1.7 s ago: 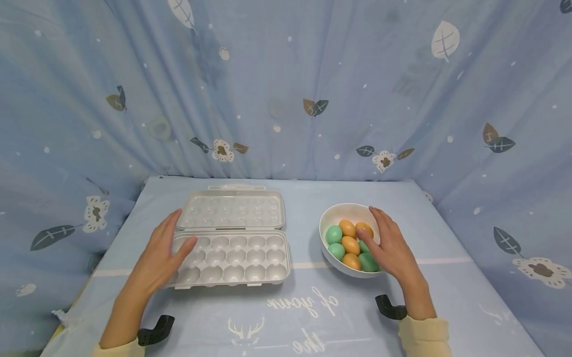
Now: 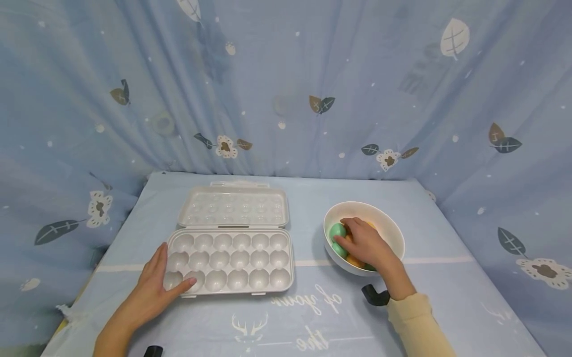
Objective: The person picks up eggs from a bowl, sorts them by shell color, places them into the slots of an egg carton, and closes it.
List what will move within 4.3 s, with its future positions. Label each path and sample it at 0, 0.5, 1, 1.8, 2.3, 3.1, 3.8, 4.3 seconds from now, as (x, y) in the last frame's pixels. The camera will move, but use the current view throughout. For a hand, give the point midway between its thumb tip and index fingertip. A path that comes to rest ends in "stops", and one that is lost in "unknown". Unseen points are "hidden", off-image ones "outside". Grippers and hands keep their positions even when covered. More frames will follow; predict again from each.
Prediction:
green egg: (337, 231) (336, 230) (334, 229) (336, 225) (326, 214) (284, 211) (240, 218) (208, 229)
right hand: (335, 231) (332, 229) (330, 230) (332, 225) (323, 213) (280, 212) (234, 219) (202, 231)

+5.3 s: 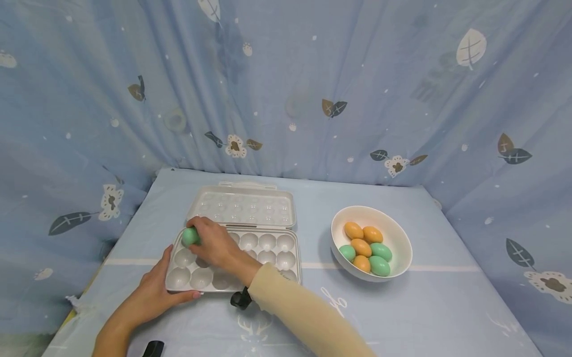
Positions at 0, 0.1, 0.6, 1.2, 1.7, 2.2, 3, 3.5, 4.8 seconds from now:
right hand: (184, 237) (183, 237) (183, 240) (184, 235) (204, 218) (228, 208) (266, 211) (293, 214) (342, 232)

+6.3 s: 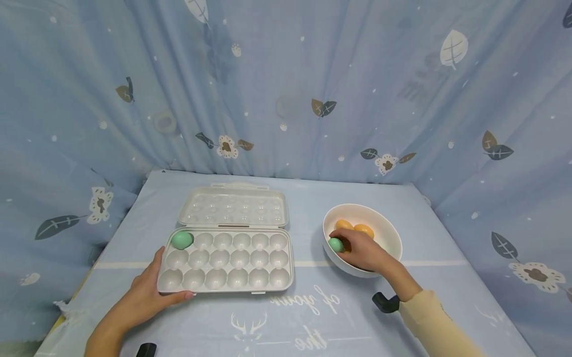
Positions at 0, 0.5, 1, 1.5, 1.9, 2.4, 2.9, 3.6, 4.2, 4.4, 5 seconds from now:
green egg: (336, 244) (337, 238) (337, 225) (324, 219) (309, 217) (286, 218) (266, 220) (238, 227) (222, 229) (214, 231) (204, 237)
right hand: (330, 247) (331, 241) (331, 226) (319, 220) (303, 218) (280, 220) (259, 223) (231, 229) (213, 230) (207, 232) (196, 239)

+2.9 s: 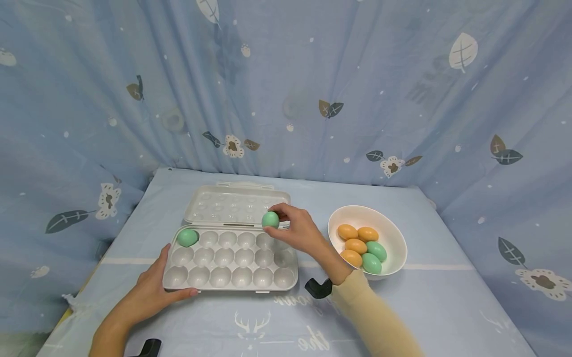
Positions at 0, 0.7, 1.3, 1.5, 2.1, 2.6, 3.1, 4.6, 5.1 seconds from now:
green egg: (271, 220) (243, 226) (227, 228) (220, 229) (209, 235) stops
right hand: (264, 222) (236, 228) (219, 229) (212, 230) (202, 237) (200, 239) (202, 238) (259, 213) (287, 217)

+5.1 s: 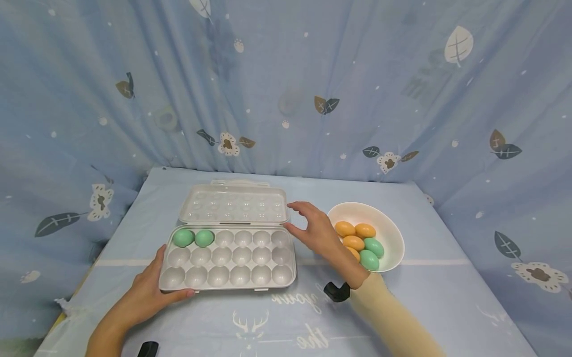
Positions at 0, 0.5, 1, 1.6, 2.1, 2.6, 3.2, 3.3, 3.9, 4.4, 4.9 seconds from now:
green egg: (374, 247) (374, 247) (374, 247) (374, 247) (374, 247) (370, 243) (368, 242) (368, 240) (353, 225) (335, 216) (315, 210)
right hand: (284, 216) (310, 221) (341, 227) (364, 231) (369, 239) (365, 245) (363, 245) (362, 242) (349, 226) (331, 214) (310, 209)

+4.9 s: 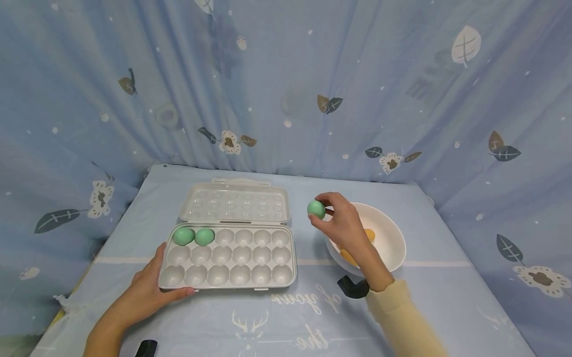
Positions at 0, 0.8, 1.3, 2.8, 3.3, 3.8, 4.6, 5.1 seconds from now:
green egg: (316, 210) (279, 213) (256, 219) (224, 235) stops
right hand: (311, 210) (274, 214) (250, 221) (217, 235) (227, 231) (244, 228) (287, 233) (318, 234)

